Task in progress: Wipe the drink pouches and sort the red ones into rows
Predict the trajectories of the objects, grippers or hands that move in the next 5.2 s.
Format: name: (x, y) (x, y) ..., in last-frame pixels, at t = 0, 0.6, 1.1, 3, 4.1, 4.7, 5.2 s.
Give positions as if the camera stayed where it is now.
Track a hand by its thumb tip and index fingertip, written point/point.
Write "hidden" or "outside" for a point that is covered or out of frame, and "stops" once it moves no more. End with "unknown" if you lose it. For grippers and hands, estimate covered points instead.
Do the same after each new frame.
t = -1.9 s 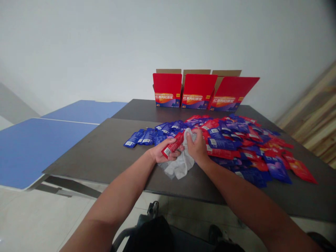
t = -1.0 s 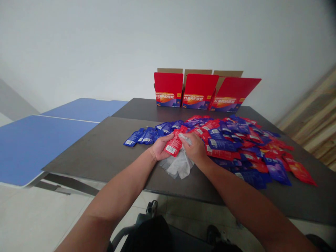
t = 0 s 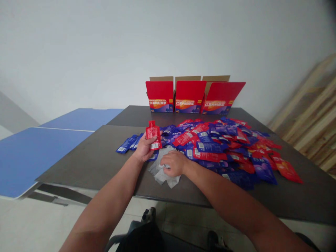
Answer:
grey wiping cloth: (164, 170) (163, 173) (166, 167) (58, 149) stops
red drink pouch: (153, 137) (179, 131) (180, 139) stops
bunch of blue drink pouches: (134, 143) (134, 143) (134, 143) (134, 143) (144, 141) (145, 142) (148, 141)
left hand: (159, 139)/(157, 130) (183, 131)/(179, 132) (164, 167)/(165, 150) (76, 136)/(66, 134) (157, 142)/(150, 137) (157, 142)/(150, 136) (161, 146)/(154, 135)
right hand: (164, 168)/(161, 166) (164, 168)/(160, 165) (167, 151)/(165, 145) (166, 163)/(168, 165) (168, 163)/(170, 165) (171, 164)/(174, 162) (185, 157)/(189, 147)

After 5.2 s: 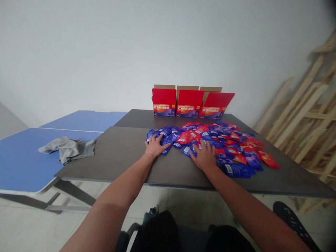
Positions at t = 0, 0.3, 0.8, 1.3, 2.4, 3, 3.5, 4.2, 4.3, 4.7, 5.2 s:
red drink pouch: (185, 138) (185, 138) (185, 138) (185, 138) (185, 138) (187, 148) (170, 141) (171, 141) (171, 142) (173, 140) (170, 141)
bunch of blue drink pouches: (161, 138) (163, 137) (172, 129) (182, 123) (179, 124) stops
heap of blue and red pouches: (223, 146) (224, 145) (225, 145) (225, 142) (224, 144) (224, 144) (224, 144) (220, 143) (219, 143) (218, 144) (216, 147)
left hand: (169, 144)/(162, 135) (173, 142)/(164, 133) (185, 136)/(178, 129) (196, 131)/(189, 125) (175, 148)/(177, 143) (177, 142)/(179, 145) (175, 141)/(174, 138) (175, 143)/(173, 137) (175, 143)/(173, 138) (180, 147)/(176, 139) (177, 144)/(173, 139)
right hand: (191, 153)/(193, 145) (191, 152)/(193, 145) (192, 151)/(194, 145) (194, 150)/(193, 145) (201, 148)/(198, 143) (190, 153)/(185, 153) (184, 141)/(181, 136) (196, 135)/(196, 135) (194, 134)/(194, 134) (184, 137)/(186, 132) (180, 169)/(181, 155)

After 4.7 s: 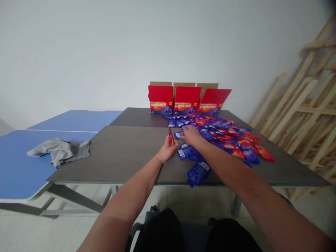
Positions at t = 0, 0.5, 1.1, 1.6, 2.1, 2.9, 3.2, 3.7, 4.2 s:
right hand: (182, 134)/(184, 129) (180, 166)/(180, 153) (180, 151)/(177, 142) (184, 144)/(181, 141) (206, 170)/(199, 160) (205, 150)/(201, 143) (205, 146)/(200, 139) (210, 148)/(205, 140) (215, 154)/(212, 143)

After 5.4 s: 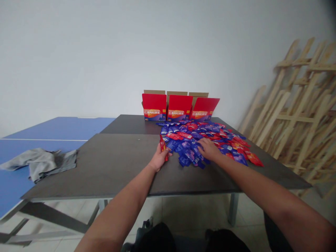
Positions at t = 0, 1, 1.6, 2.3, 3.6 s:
red drink pouch: (163, 147) (161, 146) (159, 143) (108, 159) (93, 159)
red drink pouch: hidden (179, 140) (168, 165) (170, 163) (168, 160)
left hand: (170, 148)/(167, 143) (167, 147)/(164, 144) (166, 147)/(163, 145) (117, 156)/(106, 155) (99, 161)/(91, 160)
right hand: (198, 148)/(196, 143) (190, 131)/(188, 131) (168, 148)/(165, 148) stops

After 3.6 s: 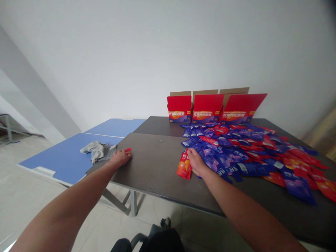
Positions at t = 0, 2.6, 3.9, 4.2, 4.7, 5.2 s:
red drink pouch: (126, 153) hidden (120, 157) stops
red drink pouch: (184, 166) (136, 142) (133, 144) stops
red drink pouch: (208, 140) (208, 140) (203, 138) (203, 138) (188, 143) (187, 153)
left hand: (130, 155)/(126, 153) (141, 141)/(134, 141) (183, 153)/(184, 157) (184, 156)/(185, 159) (182, 144)/(188, 151) (184, 155)/(194, 149)
right hand: (187, 150)/(186, 151) (178, 162)/(179, 164) (203, 139)/(204, 135) (202, 140)/(206, 138) (191, 140)/(187, 139) (226, 140)/(224, 136)

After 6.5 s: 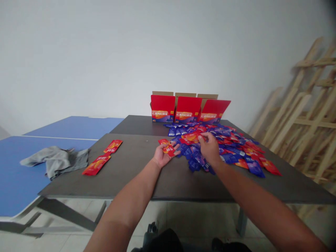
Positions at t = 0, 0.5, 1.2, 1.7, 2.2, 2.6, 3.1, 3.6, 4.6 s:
red drink pouch: (167, 148) (153, 143) (151, 142) (148, 144) (133, 145) (122, 145) stops
red drink pouch: (191, 138) (171, 147) (165, 154) (168, 156) (165, 157) (165, 157) (166, 156) (167, 151) (111, 160)
left hand: (169, 146)/(171, 142) (161, 142)/(158, 139) (157, 139)/(150, 142) (151, 141)/(146, 141) unknown
right hand: (200, 136)/(200, 135) (176, 146)/(179, 145) (166, 156)/(168, 156) (166, 156)/(166, 152) (166, 157)/(166, 154) (165, 157)/(165, 154) (167, 155)/(166, 154) (168, 151)/(164, 155) (165, 155)/(159, 158)

